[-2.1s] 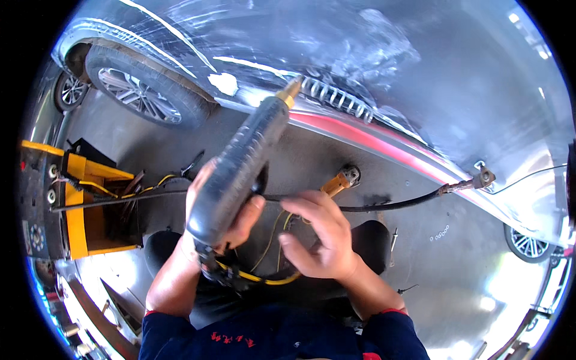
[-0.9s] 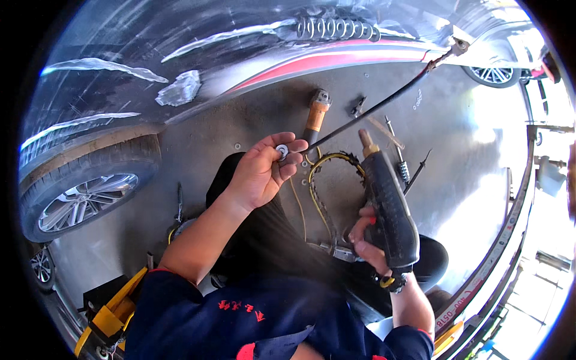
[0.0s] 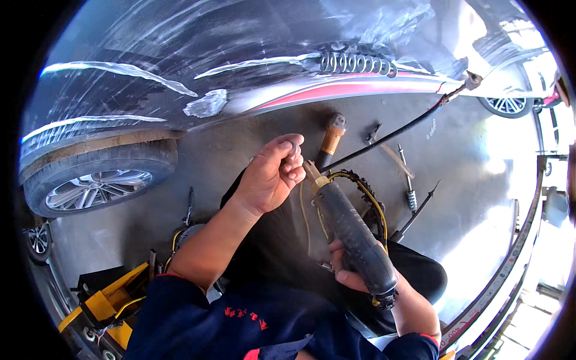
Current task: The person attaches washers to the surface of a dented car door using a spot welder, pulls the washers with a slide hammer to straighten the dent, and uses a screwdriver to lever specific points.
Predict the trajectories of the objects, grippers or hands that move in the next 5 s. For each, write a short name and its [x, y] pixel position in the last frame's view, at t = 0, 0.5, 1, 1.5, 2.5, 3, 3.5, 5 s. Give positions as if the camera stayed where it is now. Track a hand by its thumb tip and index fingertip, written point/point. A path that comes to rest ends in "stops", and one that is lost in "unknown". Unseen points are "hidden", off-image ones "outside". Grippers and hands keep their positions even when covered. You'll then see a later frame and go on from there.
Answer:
black spot welder gun with brass tip: [352, 232] [352, 226] [358, 224] [336, 190] [287, 182] [283, 181] [290, 183] [383, 230]
small metal washer: [293, 149] [300, 143] [306, 144] [307, 80] [305, 61] [303, 62] [303, 62] hidden
left hand: [289, 145]/[297, 143] [295, 134]/[298, 139] [301, 135]/[307, 142] [290, 80]/[314, 84] [290, 72]/[302, 85] [293, 73]/[302, 83] [288, 72]/[299, 84] [327, 185]/[332, 185]
right hand: [337, 276]/[332, 248] [336, 272]/[330, 242] [337, 272]/[331, 240] [317, 231]/[326, 194] [297, 216]/[300, 173] [293, 215]/[297, 171] [291, 222]/[302, 183] [400, 239]/[393, 229]

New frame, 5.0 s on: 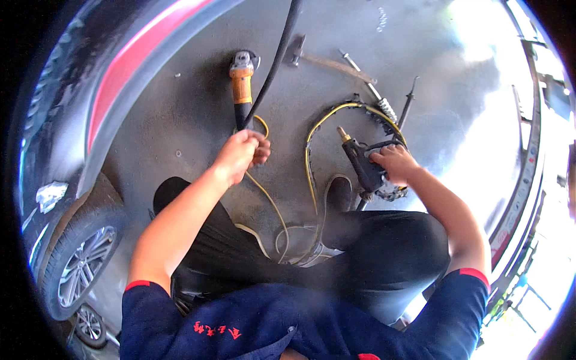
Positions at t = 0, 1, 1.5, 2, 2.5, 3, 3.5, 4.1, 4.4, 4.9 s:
teal-handled screwdriver: hidden [211, 292] [219, 289] [232, 269] [188, 291] [72, 267] hidden hidden hidden [31, 167]
left hand: [257, 142]/[263, 138] [168, 247]/[167, 244] [244, 290]/[238, 289] [242, 263]/[237, 265] [189, 275]/[181, 275] [91, 270]/[83, 243] [37, 229]/[41, 219] [33, 187]/[45, 188] [32, 169]/[48, 172] [35, 171]/[48, 179]
right hand: [387, 169]/[374, 158] [293, 164]/[288, 156] [296, 193]/[289, 189] [276, 196]/[270, 190] [189, 262]/[178, 255] [95, 241]/[88, 225] unknown

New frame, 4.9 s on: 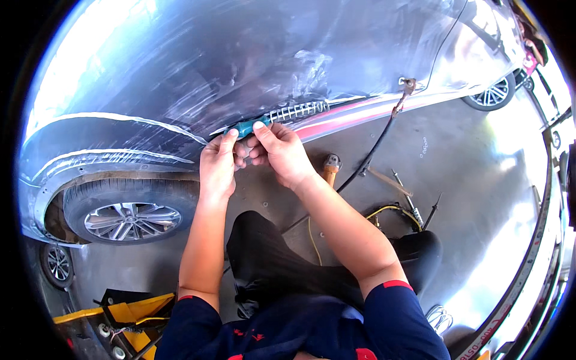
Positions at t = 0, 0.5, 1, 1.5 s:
teal-handled screwdriver: [248, 127] [188, 244] [240, 305] [219, 307]
left hand: [234, 130]/[239, 143] [179, 250]/[186, 250] [237, 313]/[244, 311] outside
right hand: [259, 122]/[256, 139] [305, 251]/[307, 245] [346, 239]/[345, 235] [325, 264]/[323, 259]

